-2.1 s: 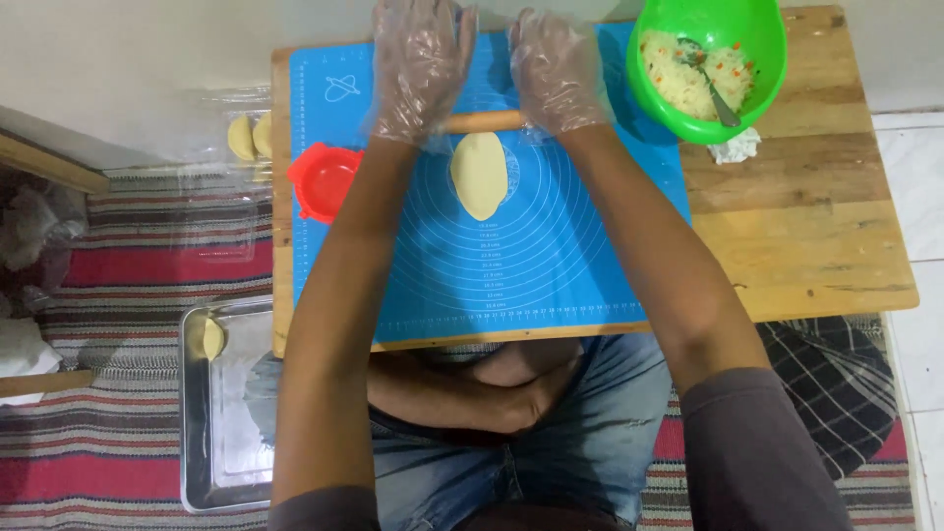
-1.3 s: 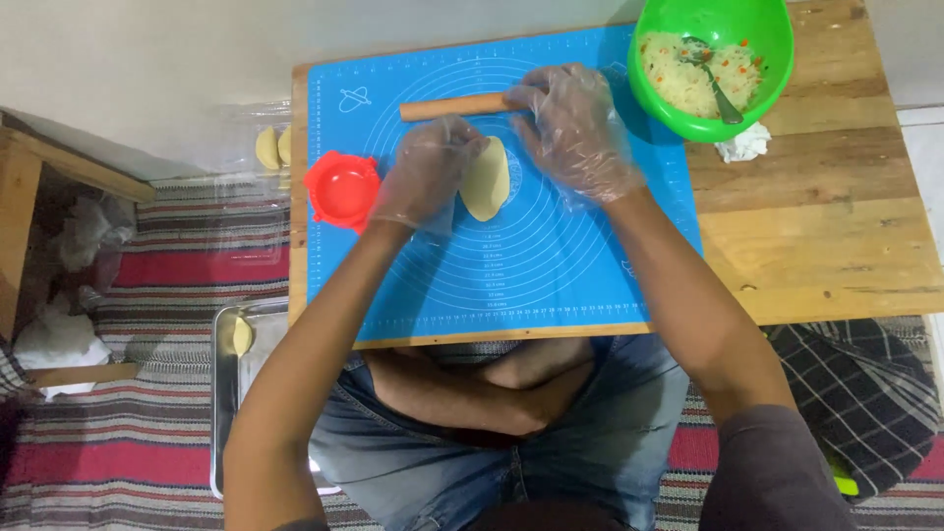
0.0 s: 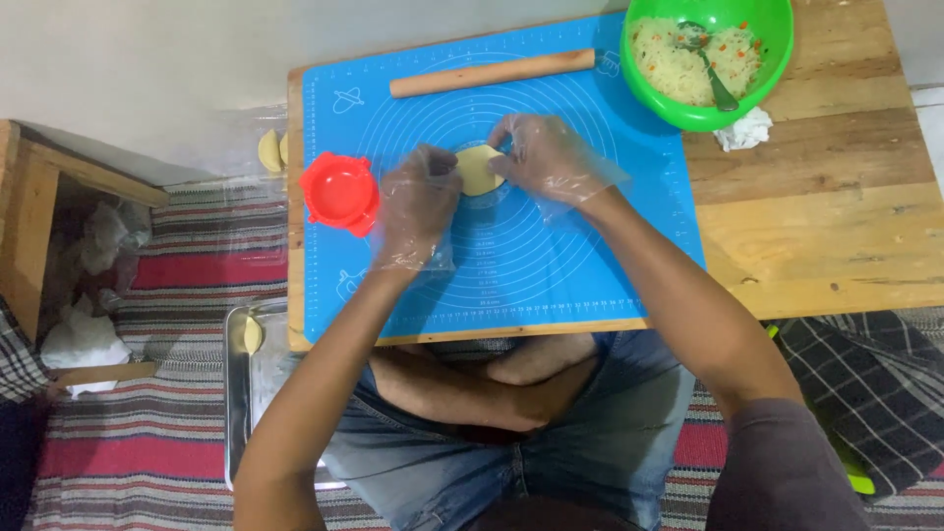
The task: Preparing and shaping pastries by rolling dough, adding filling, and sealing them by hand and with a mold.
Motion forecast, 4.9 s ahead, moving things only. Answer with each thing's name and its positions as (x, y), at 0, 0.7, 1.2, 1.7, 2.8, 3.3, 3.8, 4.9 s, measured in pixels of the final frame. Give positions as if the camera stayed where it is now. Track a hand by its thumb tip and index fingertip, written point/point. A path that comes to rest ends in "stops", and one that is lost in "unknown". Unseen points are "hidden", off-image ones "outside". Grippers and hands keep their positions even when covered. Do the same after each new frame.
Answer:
wooden rolling pin: (493, 74) (493, 93) (485, 150) (488, 157) (487, 170) (493, 193) (492, 186) (501, 133)
left hand: (452, 177)/(451, 165) (429, 137)/(430, 133) (474, 103)/(466, 98) (486, 106)/(458, 74) (488, 138)/(467, 98) (489, 181)/(471, 131) (487, 150)/(468, 120) (497, 78)/(466, 29)
right hand: (494, 166)/(496, 150) (542, 92)/(527, 69) (532, 149)/(509, 136) (536, 159)/(525, 145) (546, 179)/(520, 162) (554, 228)/(529, 202) (558, 192)/(533, 171) (504, 78)/(521, 49)

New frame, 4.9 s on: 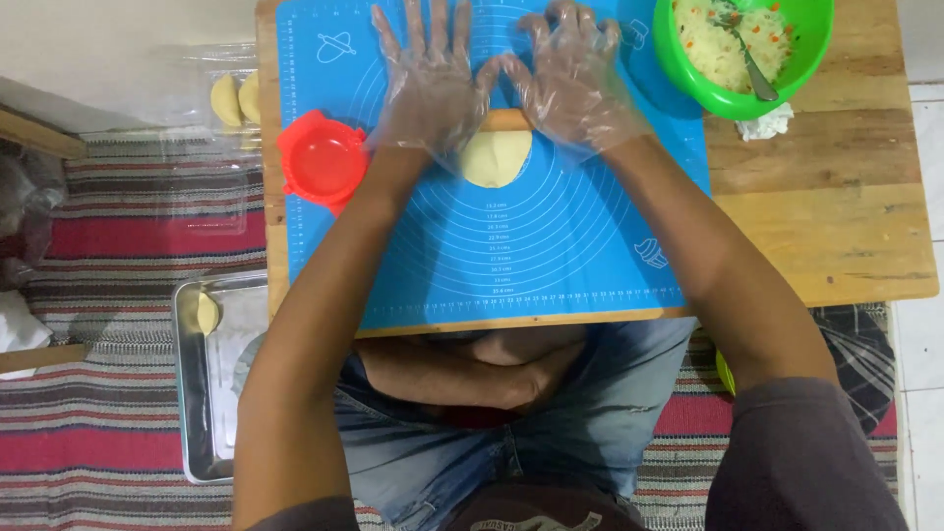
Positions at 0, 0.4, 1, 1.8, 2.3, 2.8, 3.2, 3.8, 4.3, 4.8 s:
wooden rolling pin: (499, 119) (500, 91) (487, 80) (495, 84) (495, 84) (486, 83) (484, 103) (494, 162) (487, 168) (488, 180)
left hand: (497, 57)/outside (493, 10)/outside (477, 107)/(444, 113) (502, 167)/(473, 110) (465, 161)/(468, 150) (452, 149)/(429, 149) (418, 102)/(412, 96) (496, 79)/(462, 40) (505, 106)/(473, 51) (503, 124)/(474, 71)
right hand: (506, 57)/(525, 24) (511, 18)/outside (515, 77)/(516, 51) (496, 156)/(508, 142) (511, 138)/(505, 137) (534, 80)/(542, 85) (547, 100)/(525, 92) (537, 167)/(532, 137) (577, 208)/(532, 158) (561, 216)/(535, 161)

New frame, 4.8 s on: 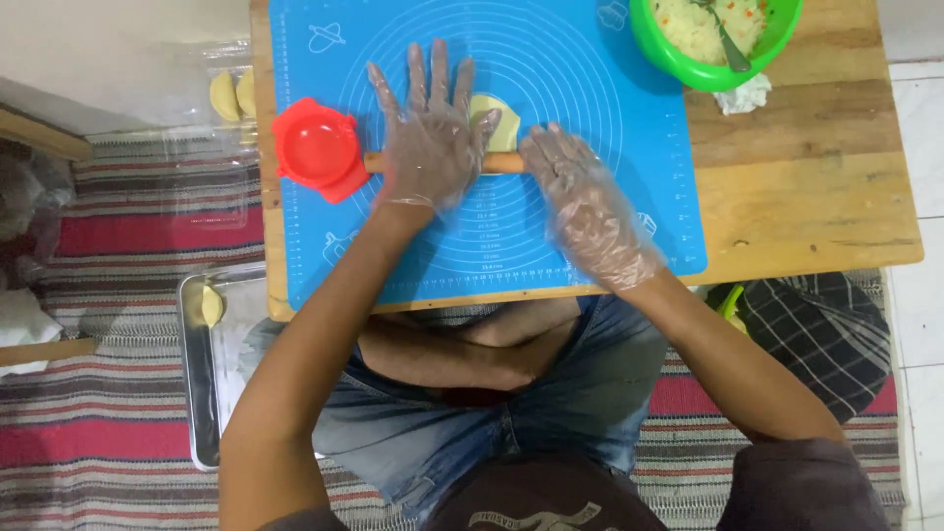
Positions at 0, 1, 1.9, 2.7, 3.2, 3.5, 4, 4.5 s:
wooden rolling pin: (478, 162) (490, 154) (489, 121) (511, 83) (502, 46) (507, 45) (510, 53) (510, 53)
flat piece of dough: (488, 133) (488, 133) (488, 133) (488, 133) (496, 134) (497, 139) (504, 150) (491, 133)
left hand: (490, 108)/(462, 58) (476, 112)/(462, 80) (502, 46)/outside outside (478, 106)/(464, 87) (479, 100)/(478, 99) (503, 175)/(492, 137) (464, 132)/(462, 116)
right hand: (549, 194)/(521, 141) (570, 173)/(537, 150) (510, 77)/(538, 25) outside (540, 51)/(532, 41) (522, 66)/(516, 42) (513, 122)/(508, 117) (512, 111)/(519, 110)

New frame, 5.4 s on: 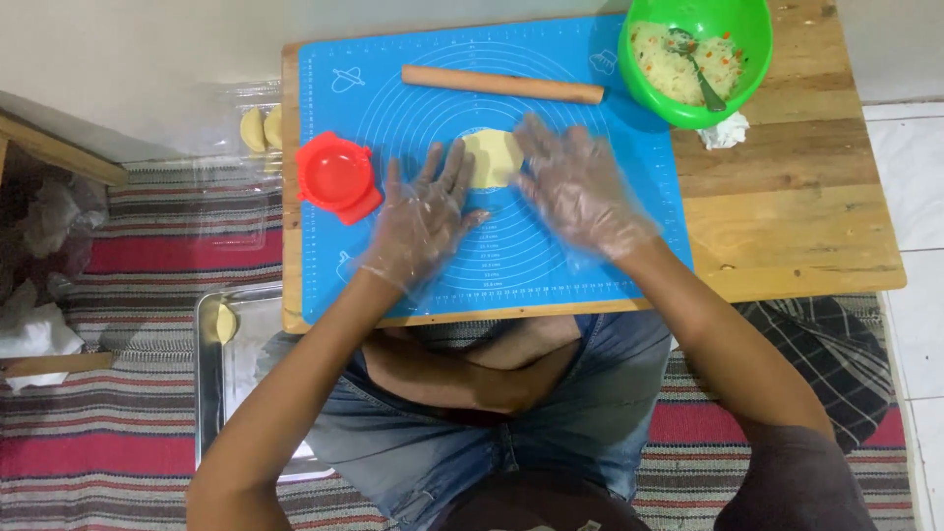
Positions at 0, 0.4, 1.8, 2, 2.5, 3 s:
wooden rolling pin: (503, 84) (505, 88) (490, 156) (489, 158) (495, 170) (504, 187)
left hand: (482, 214)/(468, 163) (470, 210)/(458, 173) (470, 110)/(436, 81) (475, 115)/(433, 80) (487, 143)/(451, 103) (494, 177)/(457, 134)
right hand: (518, 175)/(519, 133) (542, 91)/(526, 76) (481, 98)/(476, 64) (483, 103)/(476, 66) (495, 125)/(486, 93) (507, 159)/(502, 116)

